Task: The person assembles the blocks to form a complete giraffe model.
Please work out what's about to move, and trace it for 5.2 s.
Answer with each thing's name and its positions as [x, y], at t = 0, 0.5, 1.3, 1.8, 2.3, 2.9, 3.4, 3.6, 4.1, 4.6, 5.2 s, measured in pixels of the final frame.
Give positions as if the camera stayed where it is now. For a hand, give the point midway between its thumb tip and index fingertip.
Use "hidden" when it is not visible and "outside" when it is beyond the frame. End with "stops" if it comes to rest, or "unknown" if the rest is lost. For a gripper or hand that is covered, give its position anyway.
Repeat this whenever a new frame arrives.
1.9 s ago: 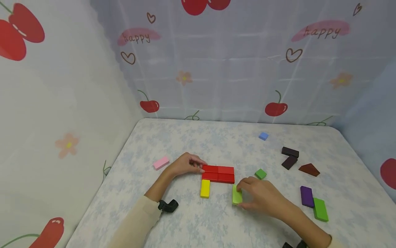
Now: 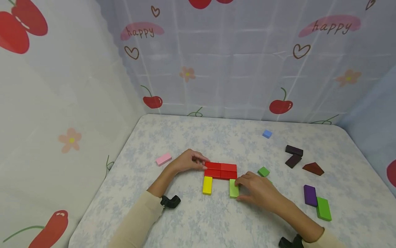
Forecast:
small green square block: [267, 183] [267, 183] [267, 183] [267, 183] [266, 183] [265, 183] [259, 182] [254, 183] [236, 188] [218, 200] [211, 202]
right hand: [238, 194] [238, 194] [242, 187] [262, 176] [267, 186] [267, 188] [262, 186] [257, 187] [240, 193] [222, 205] [214, 208]

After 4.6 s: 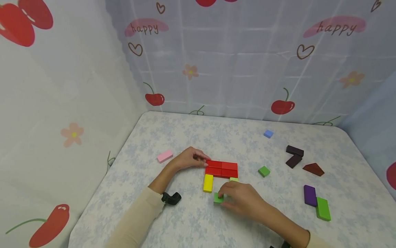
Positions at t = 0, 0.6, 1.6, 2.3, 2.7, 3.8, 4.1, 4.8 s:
small green square block: [218, 198] [212, 200] [207, 197] stops
small green square block: [264, 171] [264, 171] [264, 171] [264, 171] [264, 171] [264, 171] [263, 171] [251, 174]
right hand: [222, 203] [215, 206] [210, 201] [213, 194] [232, 175] [265, 172] [265, 173] [253, 176]

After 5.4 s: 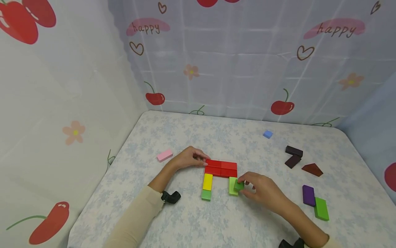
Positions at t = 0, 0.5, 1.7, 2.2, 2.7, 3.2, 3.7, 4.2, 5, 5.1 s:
small green square block: [239, 185] [235, 197] stops
right hand: [241, 188] [235, 201] [235, 207] [235, 205] [235, 203] [235, 203] [249, 192] [279, 184] [306, 195] [308, 196]

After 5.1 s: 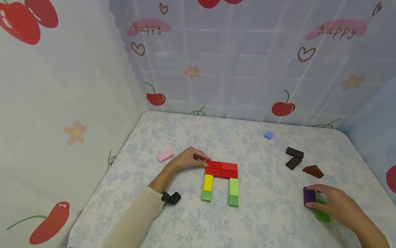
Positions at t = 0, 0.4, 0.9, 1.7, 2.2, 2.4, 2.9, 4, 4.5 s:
purple rectangular block: [309, 196] [304, 194] [284, 182] [255, 176] [246, 171] stops
right hand: [308, 197] [304, 196] [286, 186] [257, 179] [247, 174] [246, 173] [244, 171] [244, 172] [249, 165]

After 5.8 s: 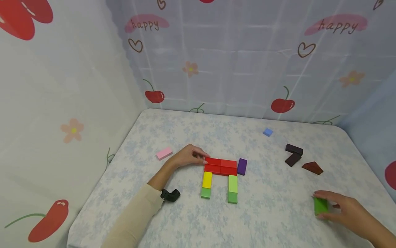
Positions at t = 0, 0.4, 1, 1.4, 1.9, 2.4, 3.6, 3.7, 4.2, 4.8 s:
bright green rectangular block: [321, 207] [320, 204] [283, 182] [268, 167] [257, 158] [251, 152] [246, 152] stops
right hand: [316, 205] [316, 204] [282, 183] [268, 171] [257, 160] [252, 155] [249, 150] stops

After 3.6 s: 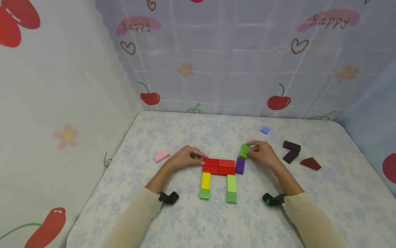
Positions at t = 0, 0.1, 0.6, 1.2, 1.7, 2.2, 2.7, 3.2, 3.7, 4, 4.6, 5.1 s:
dark brown rectangular block: [292, 146] [292, 146] [292, 146] [292, 146] [292, 146] [292, 146] [291, 146] [284, 145] [272, 146] [272, 146] [259, 146] [255, 145]
right hand: [247, 149] [247, 149] [245, 149] [245, 150] [259, 142] [288, 138] [292, 143] [285, 144] [271, 147] [271, 146] [260, 146] [261, 140]

